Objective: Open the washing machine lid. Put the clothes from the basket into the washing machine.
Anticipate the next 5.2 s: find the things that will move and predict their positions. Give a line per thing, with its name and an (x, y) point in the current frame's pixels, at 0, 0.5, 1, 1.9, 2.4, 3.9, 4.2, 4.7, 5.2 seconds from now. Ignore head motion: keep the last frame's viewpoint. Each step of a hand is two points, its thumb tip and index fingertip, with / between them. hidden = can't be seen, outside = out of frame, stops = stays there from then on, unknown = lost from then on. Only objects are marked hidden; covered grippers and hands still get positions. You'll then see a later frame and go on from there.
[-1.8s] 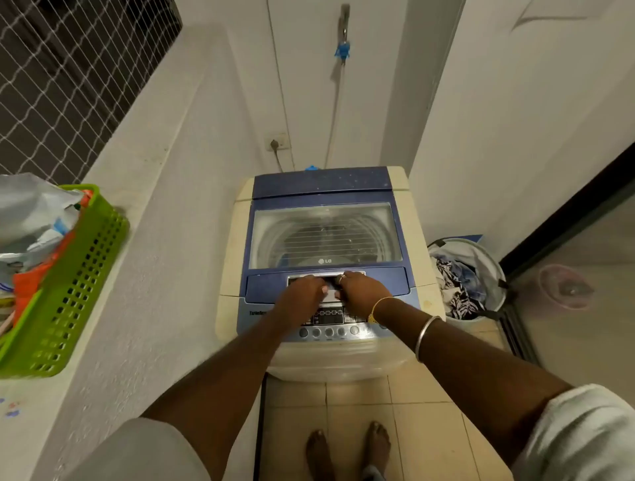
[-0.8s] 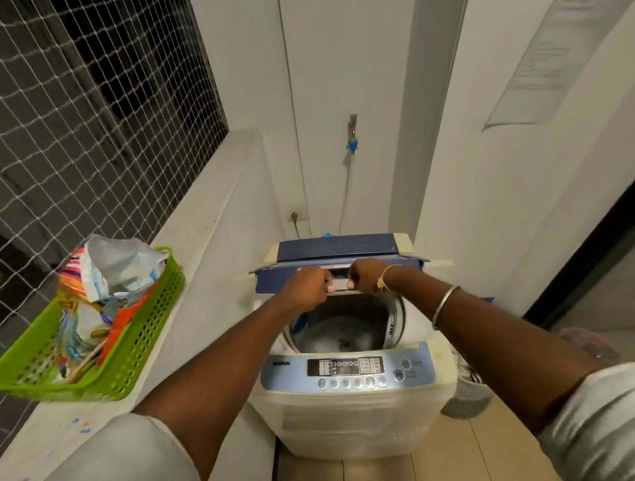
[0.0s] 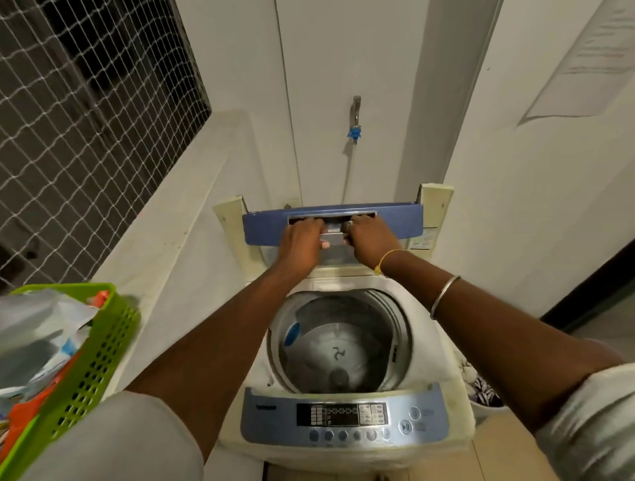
black-and-white patterned and cream clothes: (480, 387) (480, 387) (480, 387) (480, 387) (480, 387) (480, 387) (472, 343) (481, 338) (521, 296)
left hand: (324, 243)/(324, 233) (323, 229)/(322, 226) (325, 249)/(327, 224) (361, 314)/(349, 284) (492, 328)/(476, 297) (472, 347)/(463, 331) (460, 355)/(464, 332) (471, 340)/(472, 334) (506, 291)/(508, 283)
right hand: (348, 238)/(346, 234) (355, 242)/(347, 221) (353, 250)/(342, 226) (367, 322)/(378, 286) (490, 338)/(496, 305) (481, 355)/(484, 335) (468, 371)/(469, 346) (490, 351)/(479, 339) (522, 294)/(521, 291)

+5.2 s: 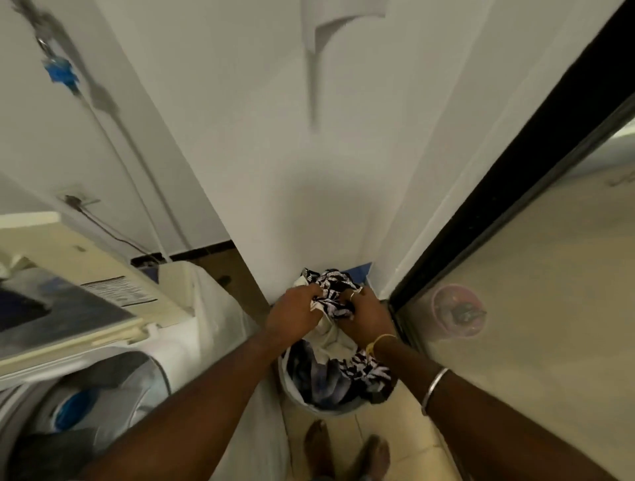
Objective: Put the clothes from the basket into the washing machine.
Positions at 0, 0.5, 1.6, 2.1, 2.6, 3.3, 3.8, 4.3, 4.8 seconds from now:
black-and-white patterned and cream clothes: (330, 317) (299, 272) (94, 385) (138, 434) stops
blue plaid shirt: (319, 379) (319, 379) (319, 379) (319, 379) (319, 379) (319, 379) (333, 340) (331, 346) (346, 328)
left hand: (316, 309)/(322, 293) (263, 310)/(260, 289) outside outside (200, 386)/(199, 382) (325, 340)/(324, 329) (336, 346)/(322, 317) (327, 349)/(326, 341) (352, 330)/(337, 296)
right hand: (333, 313)/(337, 302) (300, 312)/(299, 294) outside (14, 463)/(41, 428) (210, 392)/(225, 377) (349, 330)/(348, 322) (337, 335)/(342, 316) (335, 344)/(335, 339) (335, 312)/(333, 311)

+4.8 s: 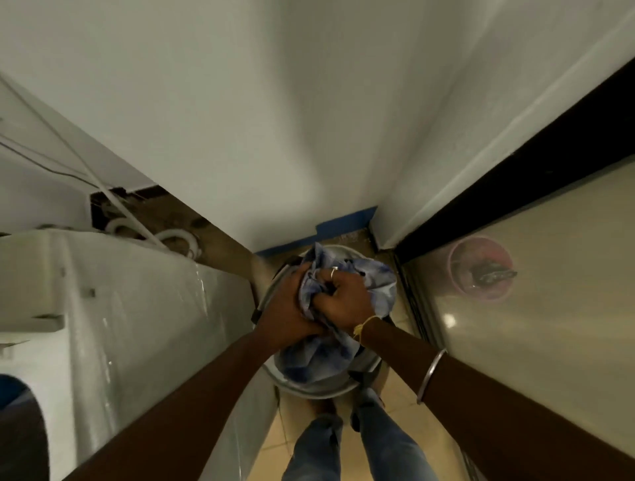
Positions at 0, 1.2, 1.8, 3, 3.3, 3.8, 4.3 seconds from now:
blue plaid shirt: (332, 307) outside outside (61, 413) stops
blue, navy and pale grey clothes: hidden (340, 324) (340, 324) (340, 324) (340, 324) (340, 324) (337, 310)

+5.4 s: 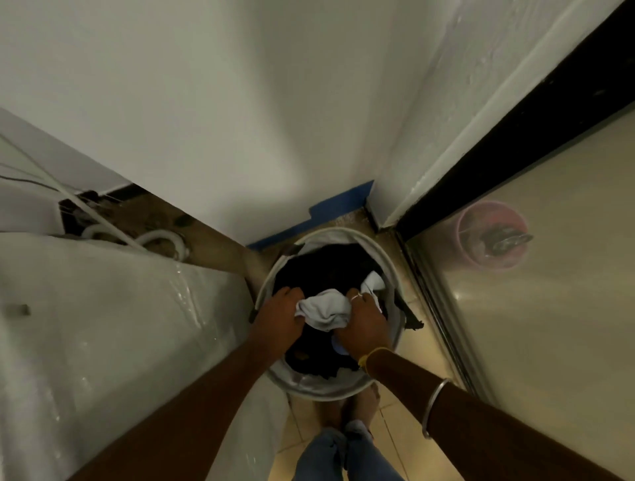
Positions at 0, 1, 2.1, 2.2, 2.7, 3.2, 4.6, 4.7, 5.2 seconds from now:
blue, navy and pale grey clothes: (327, 312) (329, 297) outside outside outside (38, 442) stops
left hand: (301, 310)/(296, 314) (343, 383)/(332, 370) unknown
right hand: (339, 318)/(346, 299) (319, 370)/(339, 332) unknown

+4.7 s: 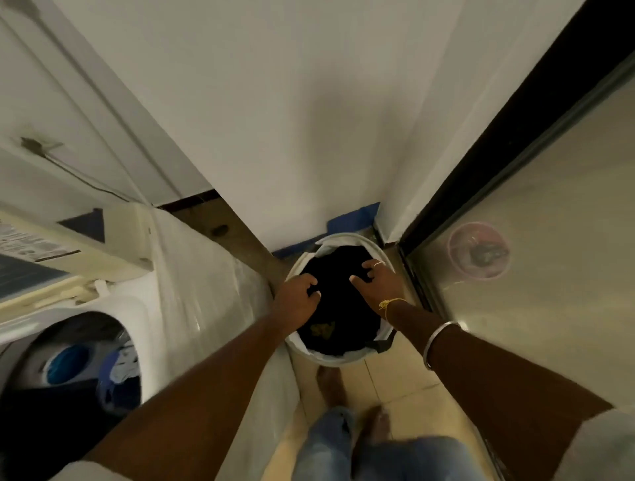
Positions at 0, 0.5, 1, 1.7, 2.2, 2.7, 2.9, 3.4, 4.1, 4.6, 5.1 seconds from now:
black clothes: (337, 300) (337, 300) (338, 298) (330, 267) (335, 270) outside outside outside (93, 401) (100, 415) (124, 413)
left hand: (318, 292)/(316, 284) (335, 306)/(322, 268) (323, 295)/(321, 287) (312, 253)/(309, 261) (313, 239)/(307, 239) unknown
right hand: (350, 278)/(362, 268) (332, 289)/(348, 249) (352, 293)/(352, 286) (344, 258)/(346, 257) (352, 222)/(350, 207) unknown

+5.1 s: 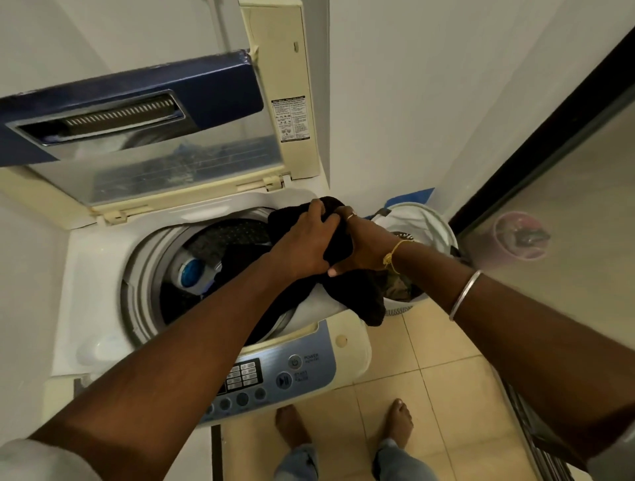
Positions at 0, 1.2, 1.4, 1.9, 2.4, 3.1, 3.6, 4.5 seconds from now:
black clothes: (303, 263) (241, 279) (245, 280) (256, 264) (231, 274) (224, 282) stops
left hand: (332, 269)/(334, 226) (183, 307)/(188, 283) (211, 293)/(217, 276) (313, 257)/(314, 240) (209, 264)/(209, 253) (225, 255)/(225, 245) (384, 203)/(386, 193) (404, 254)/(396, 256)
right hand: (328, 273)/(333, 213) (203, 302)/(206, 291) (210, 280)/(217, 269) (325, 233)/(340, 214) (233, 241)/(228, 244) (236, 255)/(243, 249) (394, 211)/(392, 205) (416, 252)/(420, 243)

